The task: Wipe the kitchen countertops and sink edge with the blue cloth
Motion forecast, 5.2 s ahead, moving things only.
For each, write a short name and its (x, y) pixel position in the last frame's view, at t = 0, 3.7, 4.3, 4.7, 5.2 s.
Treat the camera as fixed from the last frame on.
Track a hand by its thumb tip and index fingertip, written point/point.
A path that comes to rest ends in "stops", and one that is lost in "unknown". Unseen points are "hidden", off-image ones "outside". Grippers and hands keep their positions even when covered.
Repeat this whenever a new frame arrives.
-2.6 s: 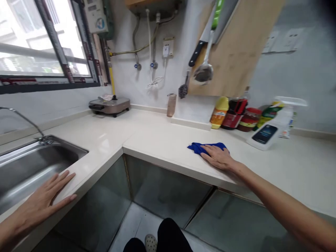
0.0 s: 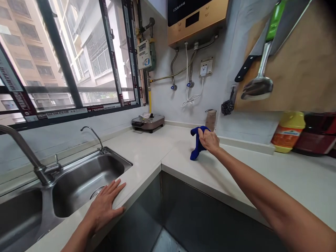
blue cloth: (198, 142) (227, 154) (155, 154) (130, 184) (122, 189)
right hand: (199, 130)/(201, 134) (219, 153)/(227, 153) (152, 155)/(157, 150) (118, 194)/(123, 176) (184, 184)/(171, 168)

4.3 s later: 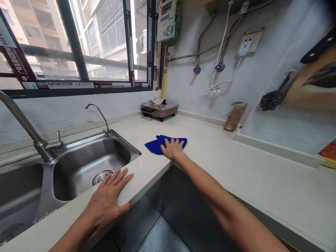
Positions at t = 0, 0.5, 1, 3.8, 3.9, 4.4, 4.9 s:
blue cloth: (165, 145) (136, 176) (126, 181) (52, 245) (82, 223) (151, 161) (159, 143)
left hand: (131, 202)/(133, 175) (130, 196)/(130, 169) (145, 185)/(142, 168) (100, 229)/(72, 210) (121, 216)/(98, 194) (170, 168)/(162, 156) (173, 146)/(169, 140)
right hand: (162, 145)/(167, 140) (122, 185)/(128, 165) (197, 183)/(183, 163) (198, 178)/(187, 166) (195, 178)/(185, 166) (198, 179)/(186, 165) (201, 178)/(189, 163)

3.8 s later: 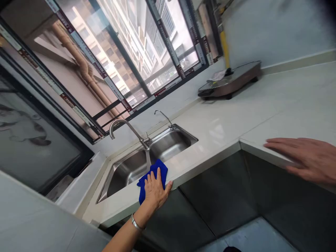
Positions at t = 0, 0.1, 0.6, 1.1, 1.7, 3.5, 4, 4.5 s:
blue cloth: (153, 179) (162, 175) (205, 144) (219, 125) (197, 120) hidden (192, 147) (201, 136)
left hand: (171, 181)/(158, 169) (182, 178)/(168, 164) (227, 149)/(220, 138) (239, 126)/(235, 119) (211, 116)/(207, 113) unknown
right hand: (280, 162)/(265, 148) (279, 164)/(263, 148) (288, 165)/(262, 146) (295, 165)/(265, 144) (295, 164)/(264, 143) outside/(321, 155) outside/(335, 157) outside

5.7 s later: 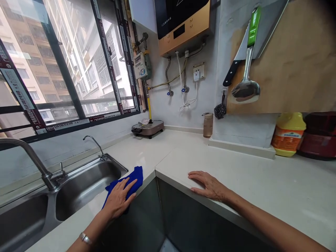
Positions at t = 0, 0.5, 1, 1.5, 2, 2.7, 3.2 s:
blue cloth: (124, 186) (123, 187) (142, 170) (156, 159) (188, 169) (240, 201) (243, 204)
left hand: (135, 193)/(136, 180) (132, 194)/(134, 181) (151, 167)/(151, 162) (166, 156)/(163, 152) (201, 170)/(199, 163) (270, 217)/(255, 192) (207, 191)/(217, 185)
right hand: (192, 191)/(188, 179) (191, 190)/(188, 179) (192, 189)/(188, 179) (190, 183)/(188, 177) (212, 155)/(206, 157) (229, 180)/(225, 183) (235, 204)/(231, 190)

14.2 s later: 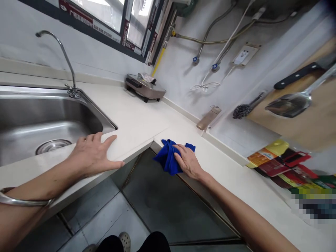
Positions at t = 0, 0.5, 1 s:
blue cloth: (173, 155) (143, 130) (123, 142)
left hand: (123, 160)/(115, 136) (124, 164)/(114, 136) (121, 161)/(109, 125)
right hand: (175, 155)/(172, 147) (137, 127)/(141, 123) (116, 145)/(116, 131)

